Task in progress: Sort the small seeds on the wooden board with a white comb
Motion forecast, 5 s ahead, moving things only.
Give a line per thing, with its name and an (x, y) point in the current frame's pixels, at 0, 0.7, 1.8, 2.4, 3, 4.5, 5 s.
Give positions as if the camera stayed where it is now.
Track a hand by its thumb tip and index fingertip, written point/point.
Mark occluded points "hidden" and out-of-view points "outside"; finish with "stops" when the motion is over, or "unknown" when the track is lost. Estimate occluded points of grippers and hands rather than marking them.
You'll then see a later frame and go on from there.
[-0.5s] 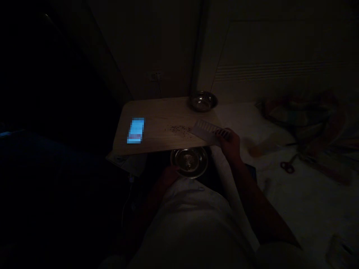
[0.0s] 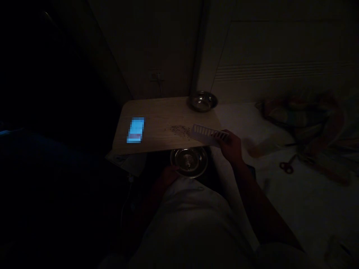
white comb: (208, 135) (205, 139) (202, 135) (202, 135) (203, 138) (189, 127) (187, 127)
wide-rimmed steel bowl: (188, 161) (189, 161) (189, 160) (189, 160) (189, 161) (185, 162) (181, 162)
small seeds: (181, 131) (178, 131) (178, 129) (177, 130) (177, 130) (175, 130) (173, 131)
left hand: (179, 168)/(182, 164) (180, 168)/(182, 163) (180, 167)/(182, 162) (181, 168)/(179, 164) (179, 168)/(181, 163) (175, 165)/(177, 161) (169, 159)/(172, 155)
right hand: (217, 137)/(216, 137) (214, 141)/(213, 140) (212, 137)/(210, 136) (212, 137)/(210, 136) (212, 140)/(212, 139) (197, 130)/(196, 129) (193, 130)/(193, 129)

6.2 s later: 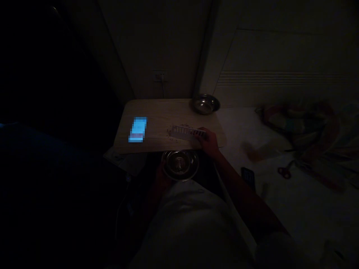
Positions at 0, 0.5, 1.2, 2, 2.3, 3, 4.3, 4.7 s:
white comb: (188, 134) (187, 137) (187, 138) (186, 141) (188, 140) (187, 141) (193, 136) (194, 138)
right hand: (195, 135)/(195, 134) (195, 138)/(194, 137) (196, 140)/(195, 138) (195, 142)/(195, 141) (196, 141)/(196, 140) (196, 142)/(194, 141) (202, 138)/(201, 137) (202, 139)/(202, 138)

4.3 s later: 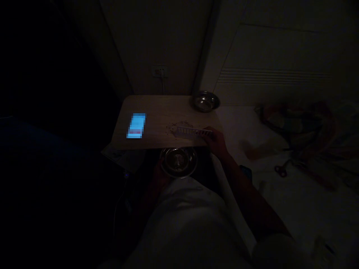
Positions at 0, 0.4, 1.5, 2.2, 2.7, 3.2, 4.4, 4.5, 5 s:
white comb: (192, 133) (194, 135) (193, 141) (186, 136) (193, 134) (193, 128) (190, 134) stops
right hand: (201, 135)/(201, 135) (202, 137)/(201, 136) (202, 141)/(202, 140) (195, 139)/(195, 138) (200, 136)/(201, 134) (200, 132)/(200, 131) (199, 138)/(200, 137) stops

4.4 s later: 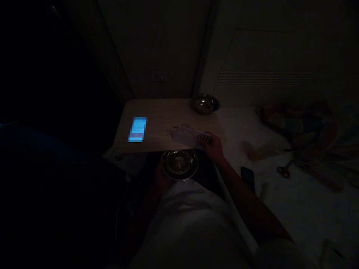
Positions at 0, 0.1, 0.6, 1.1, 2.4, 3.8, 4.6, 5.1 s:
white comb: (191, 137) (191, 136) (191, 137) (190, 138) (183, 133) (178, 137) (187, 138) (191, 129)
wide-rimmed steel bowl: (179, 163) (180, 163) (180, 163) (180, 163) (173, 165) (169, 163) (170, 164) (172, 164)
left hand: (164, 160)/(169, 156) (164, 159)/(170, 156) (164, 160)/(169, 156) (164, 159)/(170, 156) (155, 160)/(161, 156) (148, 163)/(159, 155) (151, 162)/(157, 156) (157, 162)/(159, 157)
right hand: (199, 140)/(200, 139) (200, 140)/(200, 139) (200, 140)/(200, 139) (199, 141)/(199, 139) (190, 137)/(190, 134) (186, 141)/(185, 139) (195, 141)/(195, 140) (197, 133)/(197, 131)

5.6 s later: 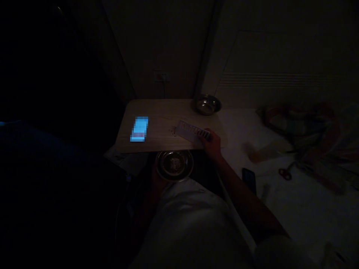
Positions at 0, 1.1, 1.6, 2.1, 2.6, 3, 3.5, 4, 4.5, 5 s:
white comb: (192, 132) (190, 136) (188, 141) (186, 140) (189, 131) (189, 129) (188, 131) (188, 132) stops
small seeds: (176, 131) (181, 129) (183, 129) (183, 128) (175, 130) (175, 130) (174, 129) (174, 130) (174, 131) (181, 129)
right hand: (199, 136)/(199, 134) (197, 140)/(197, 139) (197, 145)/(196, 144) (194, 144)/(195, 143) (196, 134)/(197, 132) (196, 133)/(196, 132) (196, 135)/(196, 133) (195, 135)/(195, 134) stops

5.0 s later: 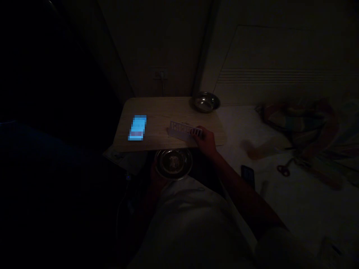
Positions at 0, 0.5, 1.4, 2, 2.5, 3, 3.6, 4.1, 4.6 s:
white comb: (185, 132) (181, 135) (182, 140) (176, 140) (190, 126) (186, 127) (181, 126) (179, 133) (177, 134)
right hand: (193, 135)/(192, 133) (190, 138)/(188, 135) (191, 142)/(190, 140) (185, 142)/(185, 140) (197, 131)/(198, 130) (192, 131)/(192, 130) (188, 129)/(188, 127) (188, 134)/(187, 132) (187, 135)/(185, 134)

